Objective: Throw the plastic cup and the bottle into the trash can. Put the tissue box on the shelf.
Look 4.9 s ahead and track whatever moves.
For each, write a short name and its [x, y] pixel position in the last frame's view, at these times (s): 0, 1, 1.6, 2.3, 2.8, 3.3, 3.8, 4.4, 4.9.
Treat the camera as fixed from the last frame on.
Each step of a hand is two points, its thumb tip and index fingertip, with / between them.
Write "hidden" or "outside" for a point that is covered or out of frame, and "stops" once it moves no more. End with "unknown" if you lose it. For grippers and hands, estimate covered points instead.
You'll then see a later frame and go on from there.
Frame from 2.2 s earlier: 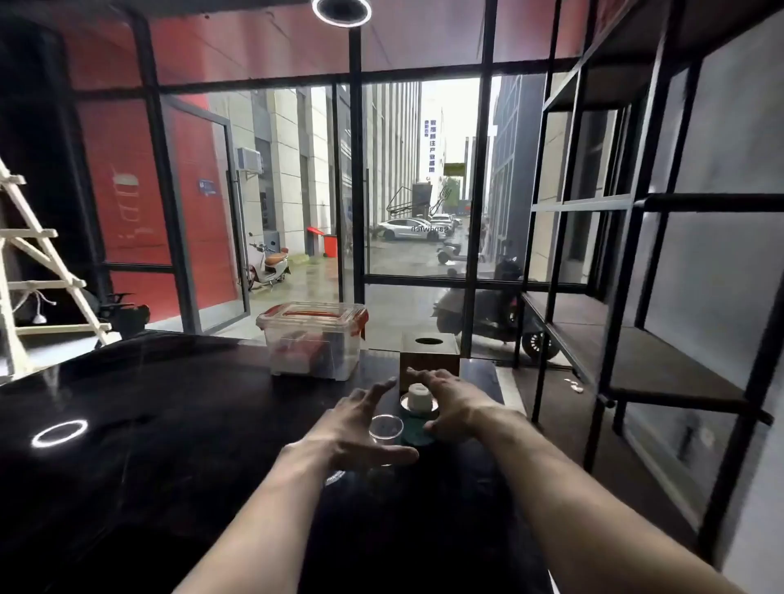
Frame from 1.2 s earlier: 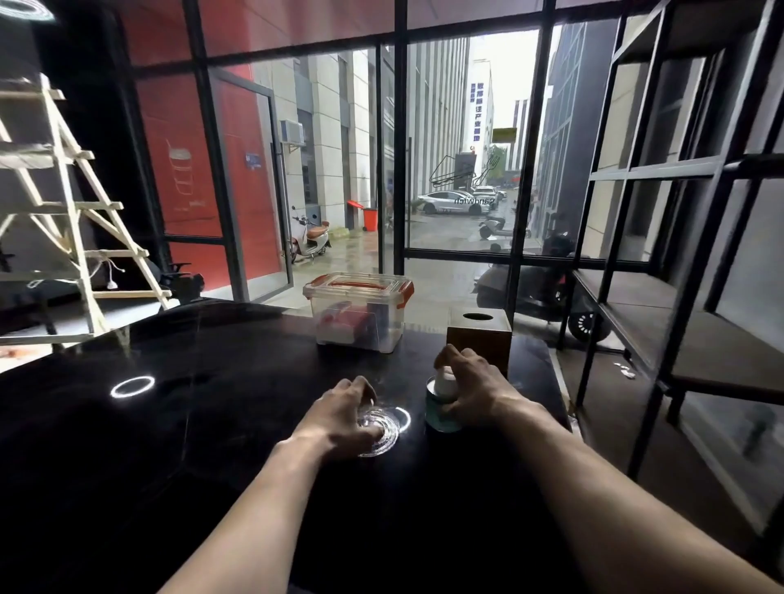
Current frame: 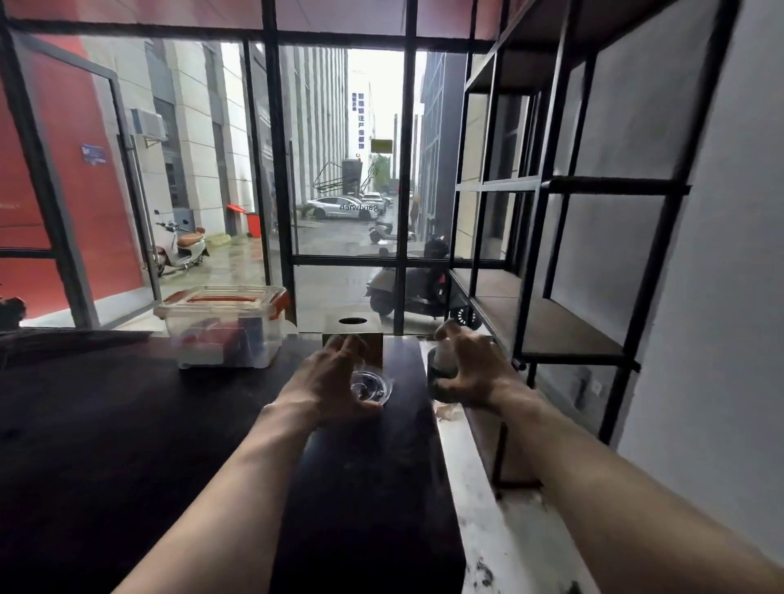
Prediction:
clear plastic cup: [369, 389] [521, 495] outside hidden hidden hidden hidden hidden hidden
green bottle with white cap: [443, 369] [562, 489] outside outside hidden hidden hidden hidden hidden
left hand: [382, 409]/[368, 353] [544, 516]/[512, 468] outside outside outside [553, 508]/[513, 473] [549, 413]/[513, 372] [350, 370]/[310, 343] [328, 318]/[309, 325]
right hand: [434, 382]/[438, 341] [554, 505]/[546, 469] outside outside outside [546, 500]/[533, 478] [558, 412]/[546, 391] [401, 363]/[407, 340] [377, 314]/[386, 322]

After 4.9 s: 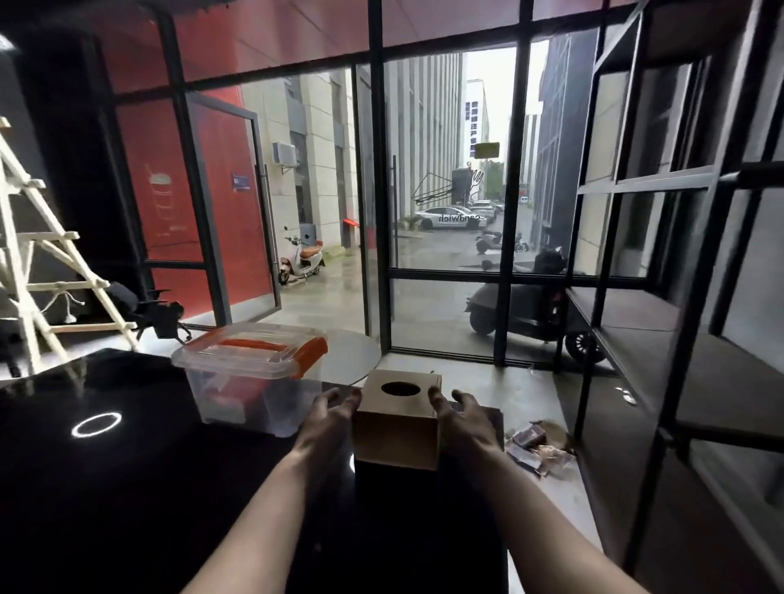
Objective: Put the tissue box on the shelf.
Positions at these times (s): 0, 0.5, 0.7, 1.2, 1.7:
wooden tissue box: [398, 419] [411, 415] [466, 401] outside outside
left hand: [359, 388]/[341, 389] [377, 394]/[380, 399] [431, 381]/[431, 381] outside outside/[762, 427]
right hand: [430, 387]/[449, 392] [434, 393]/[447, 388] [499, 379]/[508, 369] outside outside

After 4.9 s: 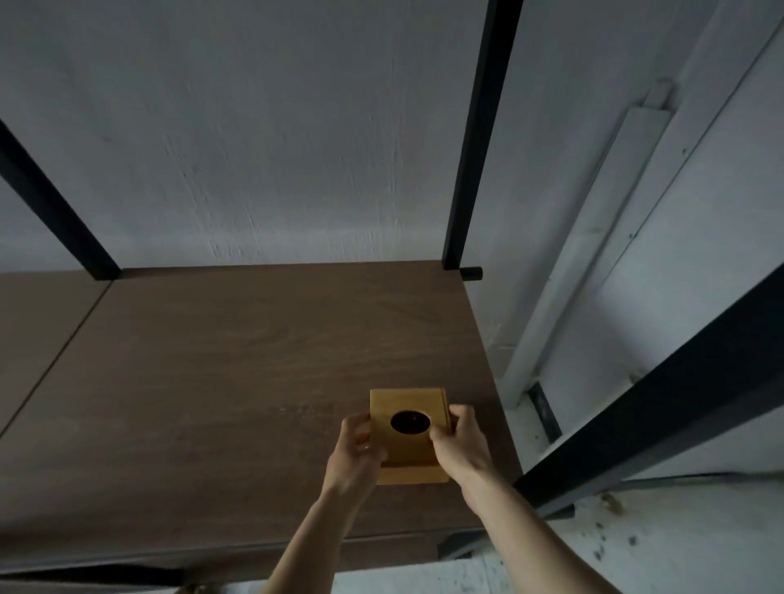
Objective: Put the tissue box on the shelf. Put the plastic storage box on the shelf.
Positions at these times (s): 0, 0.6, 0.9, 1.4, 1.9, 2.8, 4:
wooden tissue box: [409, 435] [410, 451] stops
left hand: [379, 454]/[375, 418] [409, 488]/[385, 435] outside/[431, 513] outside unknown
right hand: [436, 423]/[444, 406] [435, 488]/[449, 432] outside/[494, 556] outside unknown

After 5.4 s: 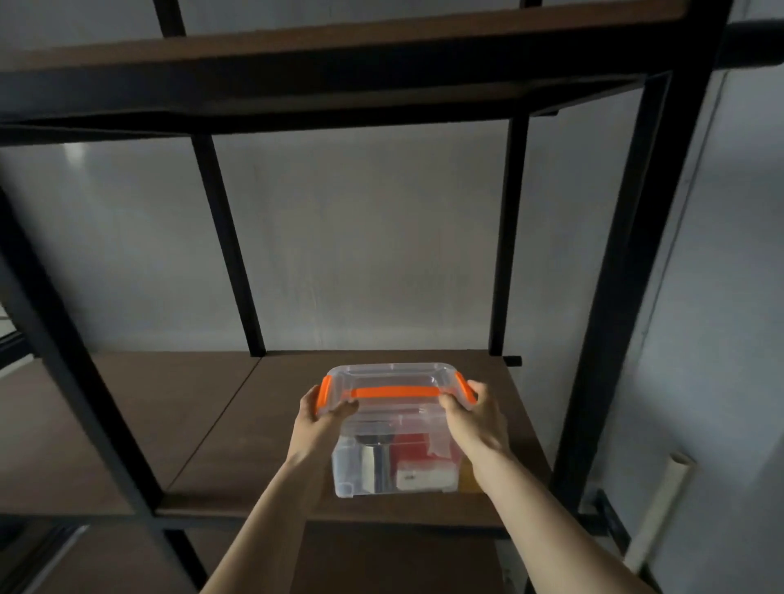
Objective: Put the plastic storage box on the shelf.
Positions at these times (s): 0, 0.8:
clear storage box with orange handle: [396, 429] [371, 418]
left hand: [357, 403]/[326, 384] [344, 417]/[326, 398]
right hand: [443, 390]/[462, 382] [398, 402]/[422, 395]

